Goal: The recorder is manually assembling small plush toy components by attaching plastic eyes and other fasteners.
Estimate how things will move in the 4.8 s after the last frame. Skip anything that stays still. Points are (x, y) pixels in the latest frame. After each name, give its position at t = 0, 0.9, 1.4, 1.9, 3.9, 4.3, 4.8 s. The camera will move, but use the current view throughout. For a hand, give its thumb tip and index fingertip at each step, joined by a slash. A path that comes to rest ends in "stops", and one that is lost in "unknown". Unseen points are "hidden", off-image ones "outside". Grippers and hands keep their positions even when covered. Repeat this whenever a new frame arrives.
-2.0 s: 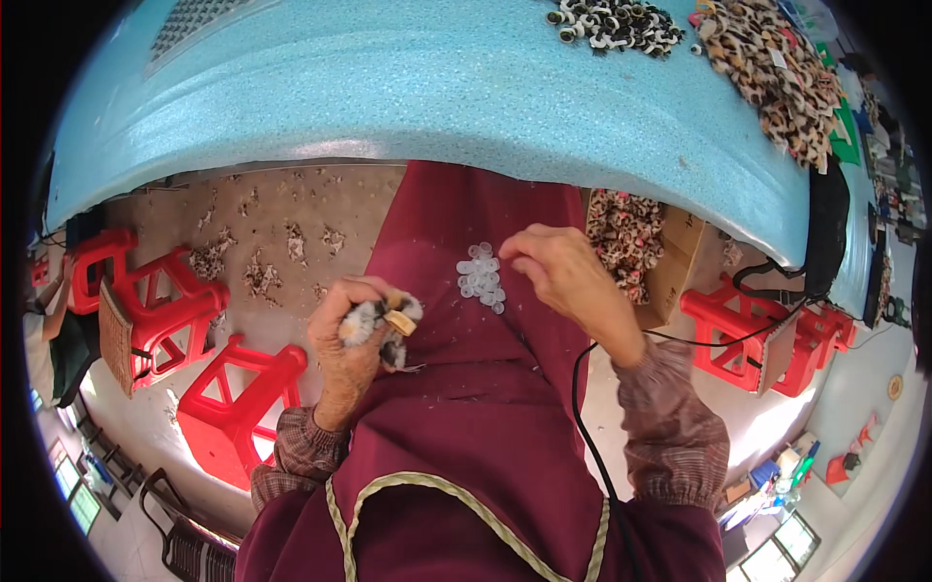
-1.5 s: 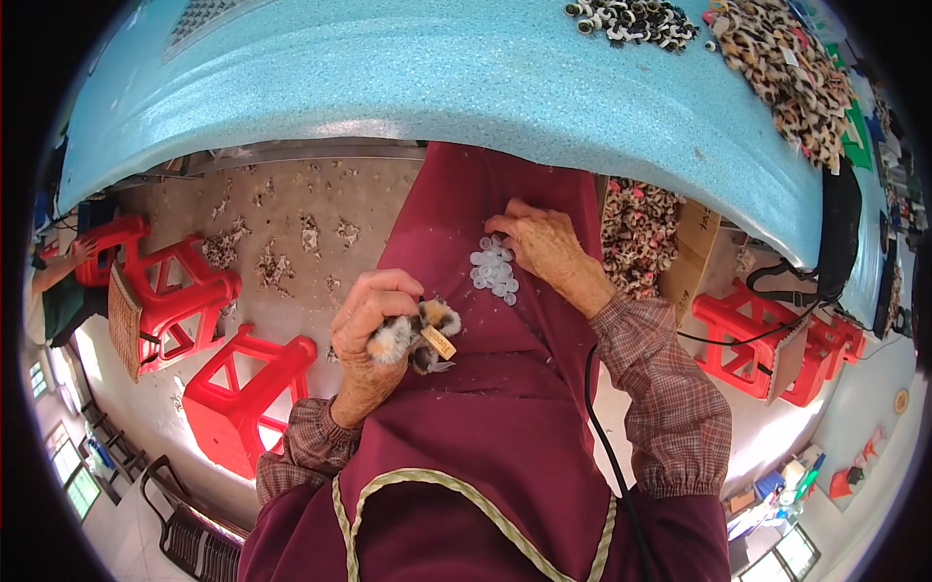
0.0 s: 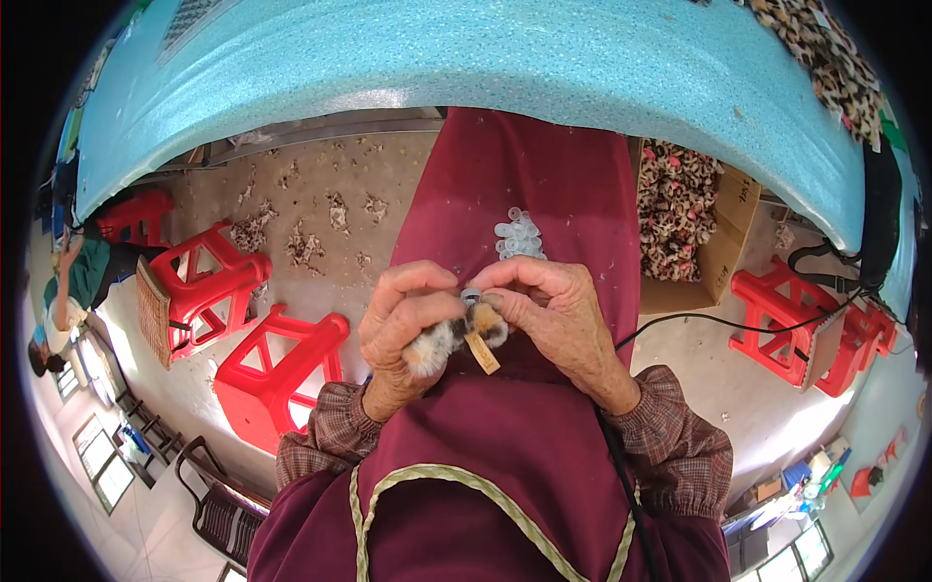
leopard-print plush toy: (454, 335) (473, 312) (498, 313) (489, 326) (498, 357) (499, 355) (499, 364)
clear plastic washer: (470, 294) hidden hidden hidden hidden hidden (500, 337)
left hand: (464, 313)/(459, 292) (487, 306)/(478, 276) (479, 275)/(497, 278) (474, 295)/(482, 290) (484, 354)/(483, 334) (474, 352)/(479, 335) (455, 384)/(478, 362)
right hand: (486, 292)/(473, 288) (489, 317)/(501, 294) (538, 278)/(536, 283) (525, 301)/(532, 300) (518, 343)/(521, 328) (517, 342)/(522, 329) (532, 341)/(531, 343)

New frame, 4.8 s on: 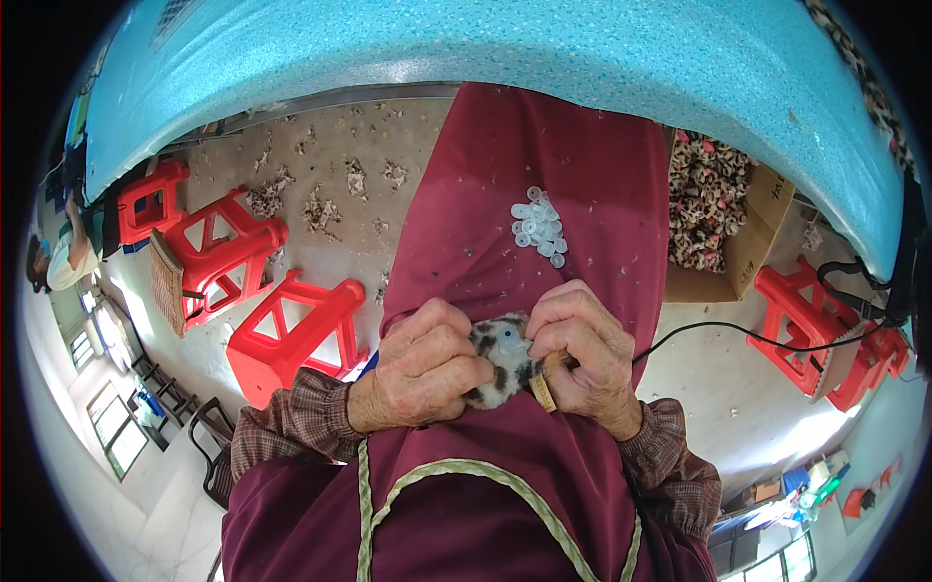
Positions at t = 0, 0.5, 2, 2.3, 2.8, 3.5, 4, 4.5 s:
leopard-print plush toy: (505, 364) (500, 358) (499, 329) (510, 321) (531, 335) (534, 328) (531, 305) (517, 294)
left hand: (459, 378)/(483, 362) (470, 360)/(488, 339) (491, 331)/(525, 298) (493, 280)/(527, 291) (520, 300)/(547, 312) (514, 295)/(536, 299) (509, 277)/(530, 276) (495, 268)/(518, 265)
right hand: (543, 340)/(541, 346) (540, 330)/(541, 336) (528, 333)/(539, 306) (541, 298)/(539, 278) (547, 286)/(538, 283) (549, 275)/(539, 280) (814, 114)/(806, 98) (771, 4)/outside

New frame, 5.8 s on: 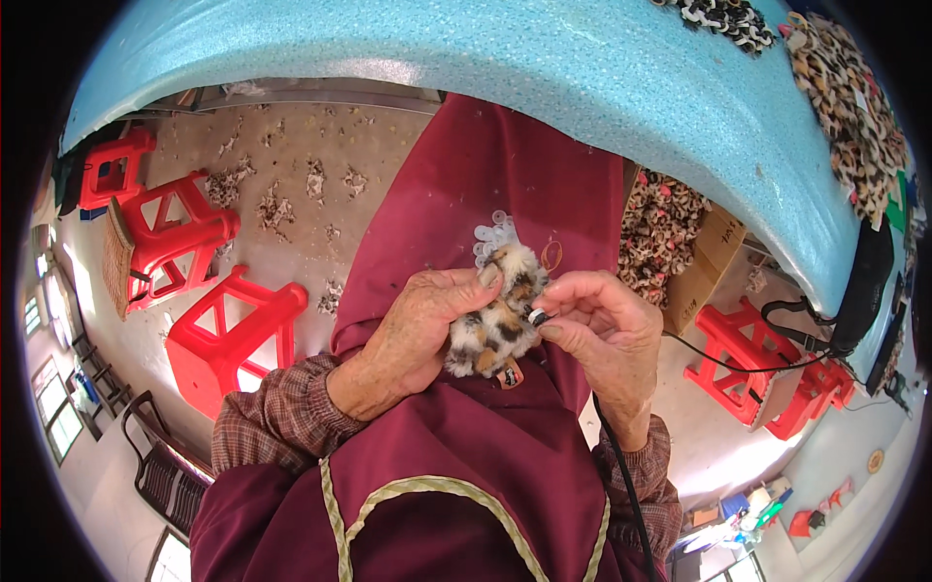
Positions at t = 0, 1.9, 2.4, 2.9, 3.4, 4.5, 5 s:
leopard-print plush toy: (497, 317) (497, 330) (501, 330) (490, 359) (489, 359) (466, 333) (488, 336)
small black-and-white plastic toy fitting: (537, 317) hidden hidden hidden hidden hidden (503, 323)
left hand: (489, 267)/(516, 293) (498, 351)/(494, 316) (490, 347)/(499, 321) (460, 385)/(472, 370) (456, 377)/(458, 368) (467, 338)/(451, 317) (484, 305)/(497, 304)
right hand: (542, 322)/(550, 288) (519, 329)/(519, 310) (538, 340)/(531, 328) (523, 368)/(521, 356) (513, 389)/(510, 380) (504, 350)/(508, 321) (504, 330)/(508, 310)

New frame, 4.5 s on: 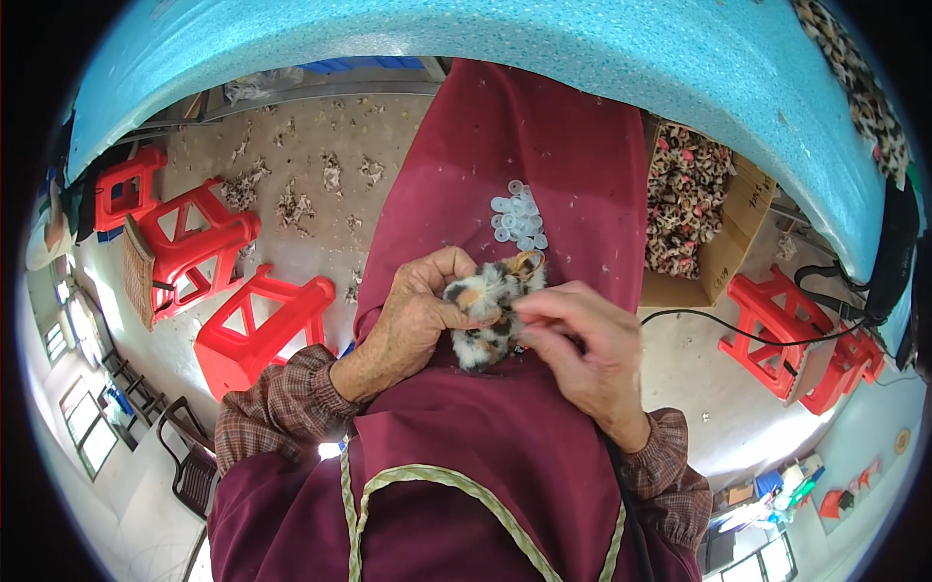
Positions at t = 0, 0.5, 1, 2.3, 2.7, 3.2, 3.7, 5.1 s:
leopard-print plush toy: (489, 308) (513, 311) (534, 311) (512, 326) (514, 333) (515, 327) (514, 319) (530, 317)
small black-and-white plastic toy fitting: hidden (525, 296) (575, 262) (534, 241) (542, 243) (563, 237) (564, 322) hidden
left hand: (490, 313)/(472, 293) (506, 278)/(521, 277) (521, 284)/(544, 278) (508, 274)/(531, 294) (514, 279)/(535, 300) (506, 283)/(530, 296) (507, 273)/(527, 282) (510, 337)/(528, 300)
right hand: (530, 324)/(531, 292) (529, 303)/(532, 281) (573, 270)/(574, 247) (541, 251)/(536, 231) (540, 250)/(544, 231) (562, 244)/(567, 222) (566, 328)/(571, 301) (564, 331)/(560, 322)

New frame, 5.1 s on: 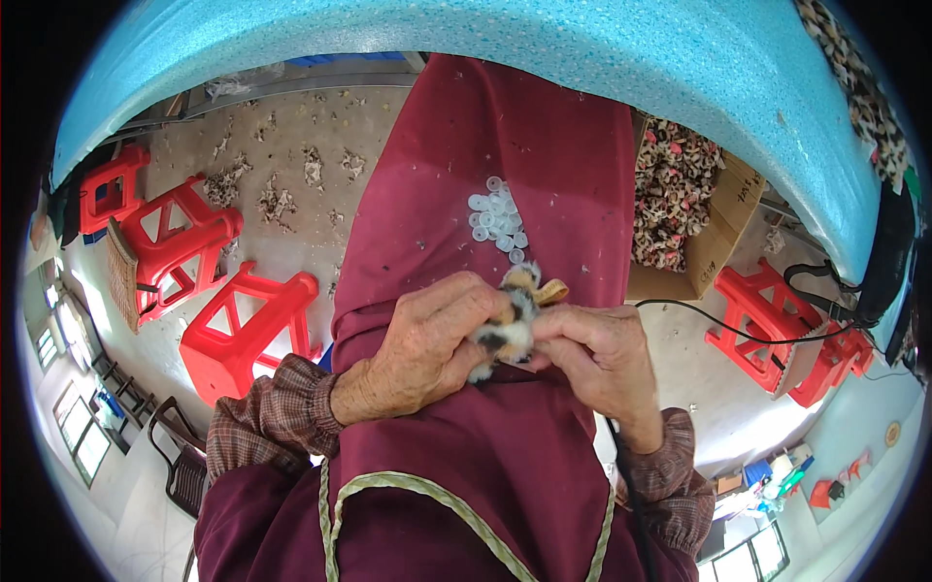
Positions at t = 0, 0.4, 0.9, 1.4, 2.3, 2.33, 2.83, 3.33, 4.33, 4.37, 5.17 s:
leopard-print plush toy: (508, 323) (491, 371) (466, 372) (460, 374) (466, 385) (467, 385) (464, 379) (467, 374) (478, 398) stops
left hand: (488, 342)/(505, 306) (464, 386)/(476, 359) (440, 402)/(429, 381) (440, 409)/(432, 412) (449, 412)/(444, 397) (451, 410)/(450, 396) (441, 409)/(439, 403) (436, 407)/(444, 412) (457, 426)/(456, 409) (457, 423)/(455, 406) (441, 411)/(465, 395)
right hand: (544, 337)/(539, 329) (516, 382)/(514, 354) (493, 419)/(489, 416) (495, 423)/(489, 426) (495, 412)/(501, 417) (495, 414)/(499, 418) (495, 430)/(497, 432) (500, 436)/(496, 436) (506, 414)/(517, 416) (503, 415)/(512, 413) (510, 428)/(508, 426)

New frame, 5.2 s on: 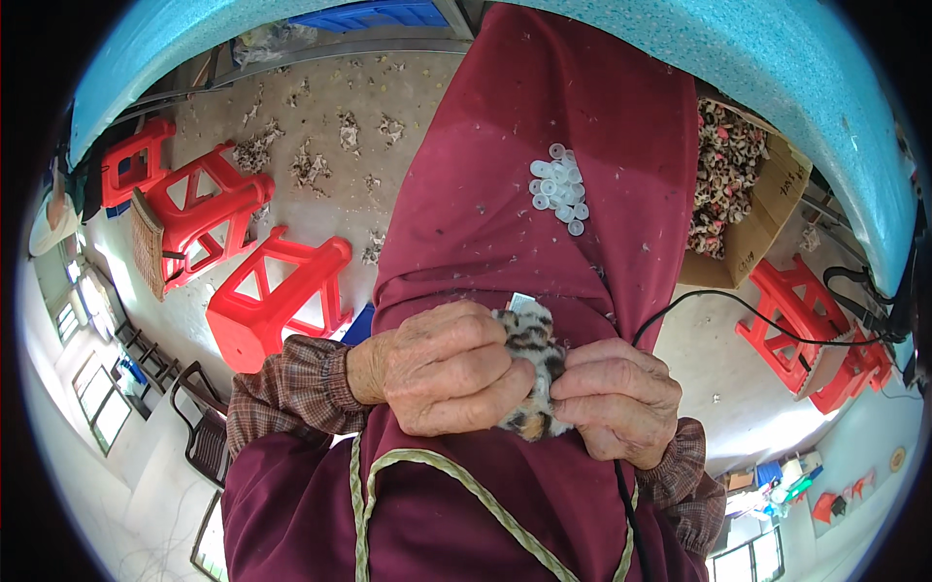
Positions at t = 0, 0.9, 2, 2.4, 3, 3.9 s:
leopard-print plush toy: (533, 371) (523, 349) (528, 288) (541, 289) (532, 290) (573, 304)
small black-and-white plastic toy fitting: hidden hidden hidden hidden (575, 302) (617, 261)
left hand: (491, 386)/(523, 371) (494, 399)/(518, 401) (543, 258)/(537, 257) (550, 257)/(547, 266) (546, 277)/(557, 264) (566, 262)/(590, 276)
right hand: (561, 407)/(563, 405) (572, 385)/(564, 386) (545, 303)/(560, 273) (556, 300)/(570, 273) (580, 313)/(579, 288) (598, 267)/(606, 244)

